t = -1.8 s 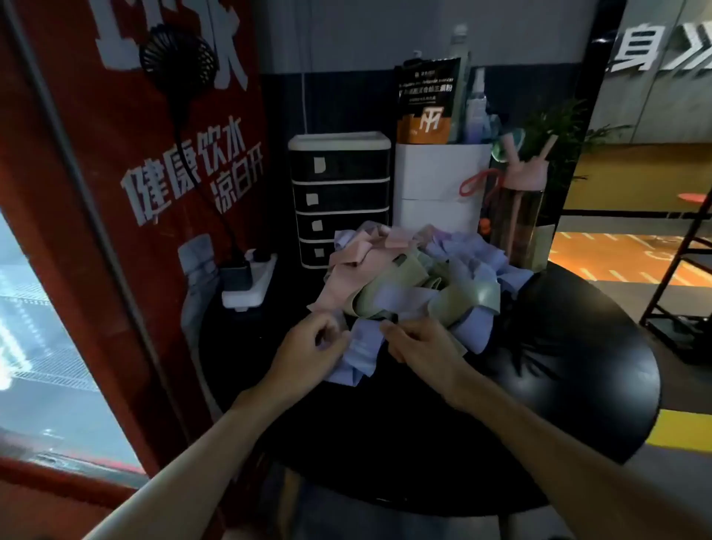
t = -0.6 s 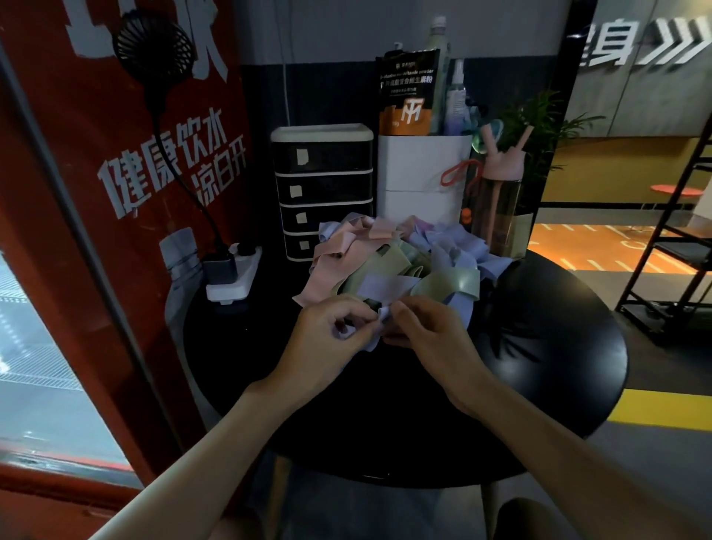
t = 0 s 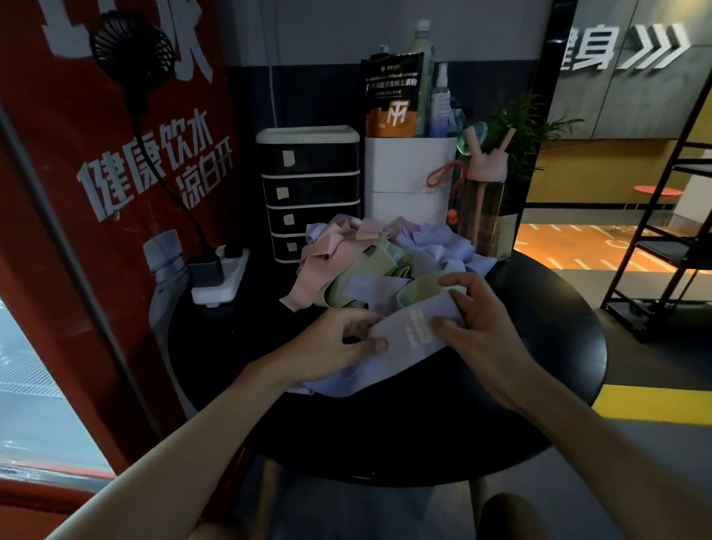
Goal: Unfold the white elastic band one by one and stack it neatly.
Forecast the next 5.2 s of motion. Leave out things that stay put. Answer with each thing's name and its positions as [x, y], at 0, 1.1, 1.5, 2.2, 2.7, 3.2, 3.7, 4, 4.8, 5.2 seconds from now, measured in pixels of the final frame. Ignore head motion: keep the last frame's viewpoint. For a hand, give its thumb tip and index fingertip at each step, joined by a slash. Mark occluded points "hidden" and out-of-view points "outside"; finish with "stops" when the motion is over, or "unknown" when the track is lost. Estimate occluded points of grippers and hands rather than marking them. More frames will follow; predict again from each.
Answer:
pale lavender elastic band: [384, 349] [405, 395] [388, 383] [409, 386] [379, 384] stops
pale lavender elastic band: [378, 291] [378, 291] [378, 291] [378, 291] [378, 291] [380, 295] [350, 286] [343, 267] [355, 297] [382, 343]
left hand: [382, 339]/[387, 329] [317, 391]/[289, 396] [296, 352]/[299, 350] [364, 397]/[364, 387] [376, 321]/[364, 315] [354, 279]/[352, 284] [338, 226]/[341, 229] [323, 200]/[325, 201] [265, 207]/[266, 212] [268, 300]/[267, 304]
right hand: [433, 323]/[435, 285] [495, 350]/[502, 335] [495, 363]/[500, 344] [456, 387]/[454, 379] [422, 358]/[419, 322] [421, 356]/[420, 328] [365, 290]/[373, 269] [354, 303]/[362, 307] [413, 337]/[416, 353] [473, 355]/[473, 342]

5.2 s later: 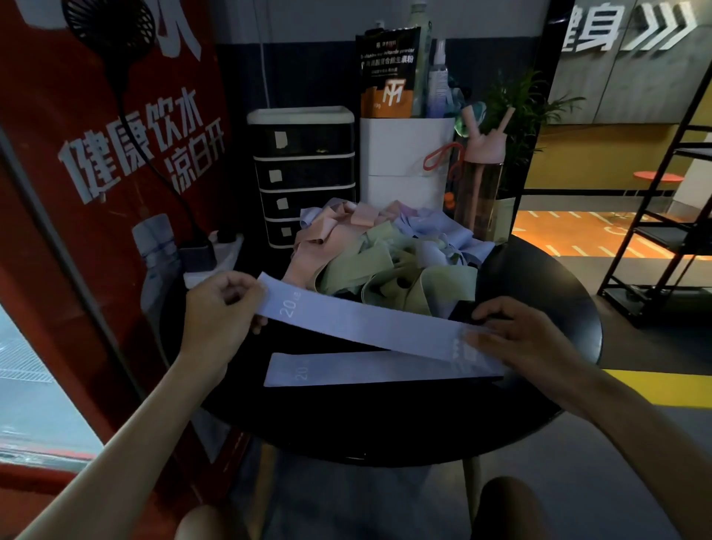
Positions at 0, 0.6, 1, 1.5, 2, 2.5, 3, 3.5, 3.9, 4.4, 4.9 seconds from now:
pale lavender elastic band: [376, 326] [381, 366] stops
pale lavender elastic band: [432, 255] [432, 255] [432, 255] [432, 255] [432, 255] [435, 252] [424, 239] [415, 272] [385, 291] [341, 250] [360, 250]
left hand: [259, 283]/[258, 287] [275, 354]/[282, 354] [303, 392]/[307, 366] [303, 378]/[307, 366] [425, 277]/[418, 261] [429, 253]/[425, 249] [398, 193]/[403, 188] [346, 176]/[352, 163] [315, 190]/[324, 174] [319, 195]/[317, 177] [327, 196]/[330, 193]
right hand: [467, 337]/[467, 324] [471, 349]/[468, 344] [467, 387]/[461, 358] [472, 382]/[466, 360] [473, 270]/[473, 274] [449, 248]/[446, 251] [469, 173]/[462, 170] [447, 187]/[436, 179] [424, 207]/[396, 195] [369, 230]/[367, 218] [378, 197]/[371, 211]

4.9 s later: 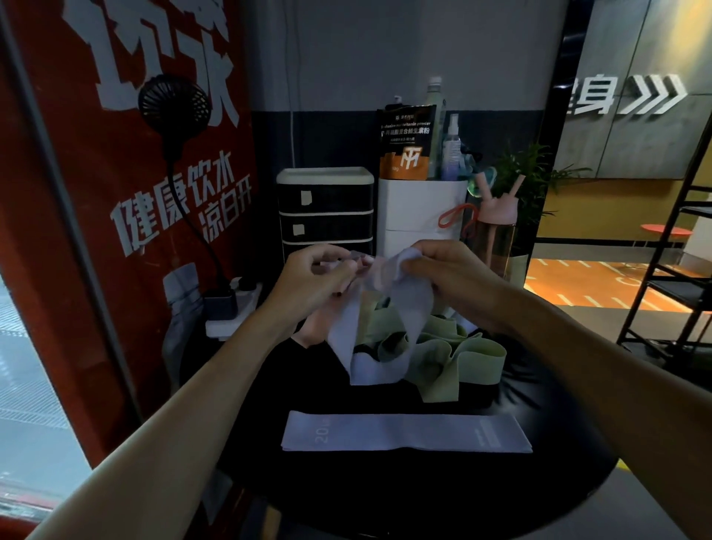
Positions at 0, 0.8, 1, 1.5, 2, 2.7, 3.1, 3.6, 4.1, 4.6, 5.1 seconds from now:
pale lavender elastic band: [384, 312] [374, 298] [367, 300] [351, 294] [362, 301] [363, 310] [369, 313] [365, 306] [363, 313] [367, 315] [368, 320]
left hand: [353, 259]/[356, 257] [365, 223]/[375, 226] [351, 214]/[362, 217] [303, 211]/[313, 210] [287, 243]/[292, 243] [262, 269]/[266, 264] [274, 280]/[278, 270] [273, 282]/[276, 275] [270, 282]/[275, 275] [272, 280]/[274, 273] [281, 280]/[279, 274]
right hand: [402, 263]/[395, 276] [387, 268]/[386, 253] [380, 285]/[381, 284] [386, 349]/[388, 357] [402, 328]/[409, 353] [436, 350]/[437, 347] [444, 325]/[440, 338] [453, 322]/[452, 302] [437, 330]/[439, 342] [447, 331]/[439, 311] [437, 356]/[433, 331]

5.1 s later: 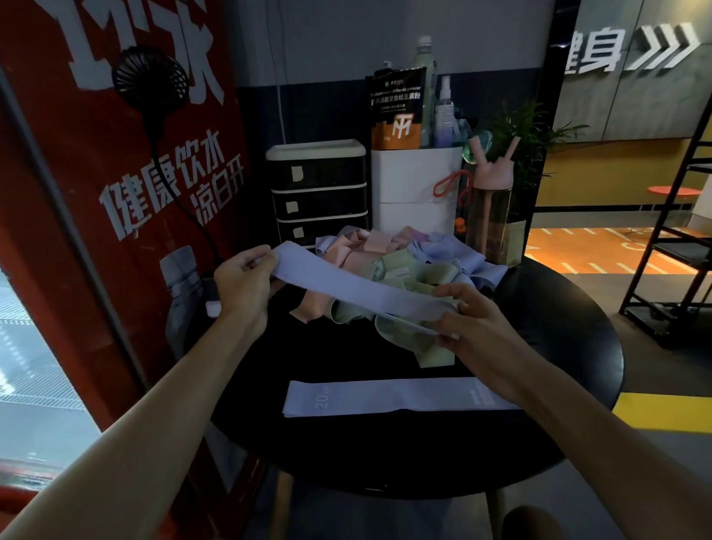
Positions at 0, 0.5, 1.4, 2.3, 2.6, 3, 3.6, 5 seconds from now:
pale lavender elastic band: [362, 291] [359, 309] [363, 302] [364, 291] [383, 326] [405, 385] [404, 394] [415, 390]
left hand: [274, 256]/[272, 250] [274, 284]/[278, 274] [365, 244]/[367, 235] [283, 228]/[287, 235] [283, 283]/[281, 290] [303, 361]/[312, 360] [323, 386]/[321, 382] [451, 307]/[443, 300]
right hand: [430, 321]/[426, 297] [437, 309]/[427, 299] [379, 266]/[381, 277] [425, 322]/[416, 317] [488, 341]/[480, 334] [505, 359]/[498, 359] [491, 374]/[484, 363] [488, 286]/[488, 294]

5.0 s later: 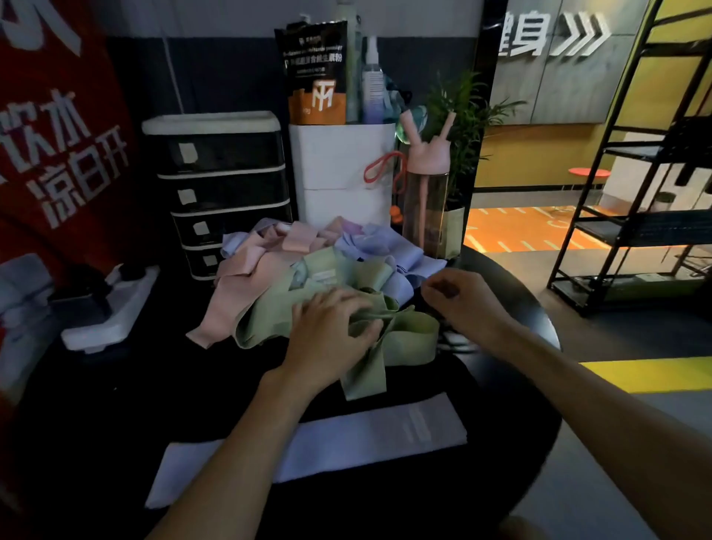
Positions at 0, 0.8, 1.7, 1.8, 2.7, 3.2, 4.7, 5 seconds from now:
pale lavender elastic band: [403, 281] [413, 269] [408, 231] [421, 276] [431, 308] [433, 305] [357, 290] [362, 290]
left hand: [381, 321]/[374, 308] [378, 316]/[371, 311] [363, 232]/[374, 232] [351, 216]/[362, 219] [360, 219]/[367, 214] [380, 202]/[377, 182] [352, 185]/[346, 176] [357, 238]/[359, 221]
right hand: [424, 290]/[424, 301] [422, 250]/[409, 237] [431, 224]/[423, 211] [436, 220]/[425, 206] [401, 221]/[397, 215] [412, 204]/[411, 223] [371, 157]/[365, 127] [370, 153]/[367, 120]

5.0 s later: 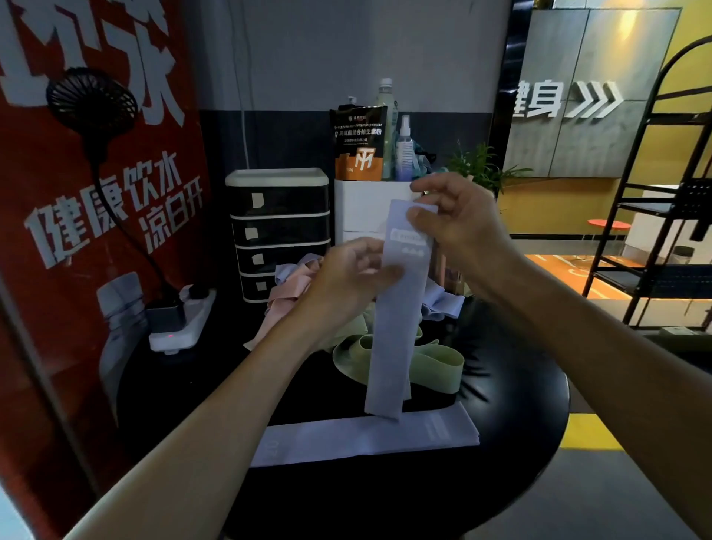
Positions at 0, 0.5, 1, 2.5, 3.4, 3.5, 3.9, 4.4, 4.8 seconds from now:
pale lavender elastic band: [398, 310] [390, 335] [366, 401] [375, 435] [361, 441] stops
pale lavender elastic band: hidden hidden hidden [424, 292] [424, 292] [424, 292] [417, 287] [412, 284] [418, 274]
left hand: [397, 270]/[398, 258] [360, 352]/[366, 336] [286, 402]/[280, 390] [309, 461]/[321, 433] [403, 339]/[398, 324] [401, 340]/[397, 330] [403, 343]/[397, 340] [402, 336]/[398, 333] [398, 283]/[397, 282]
right hand: [410, 212]/[410, 191] [467, 265]/[462, 260] [478, 371]/[466, 366] [447, 454]/[437, 425] [455, 331]/[453, 336] [444, 313]/[442, 316] [433, 291]/[438, 281] [430, 277]/[428, 278] [434, 244]/[432, 243]

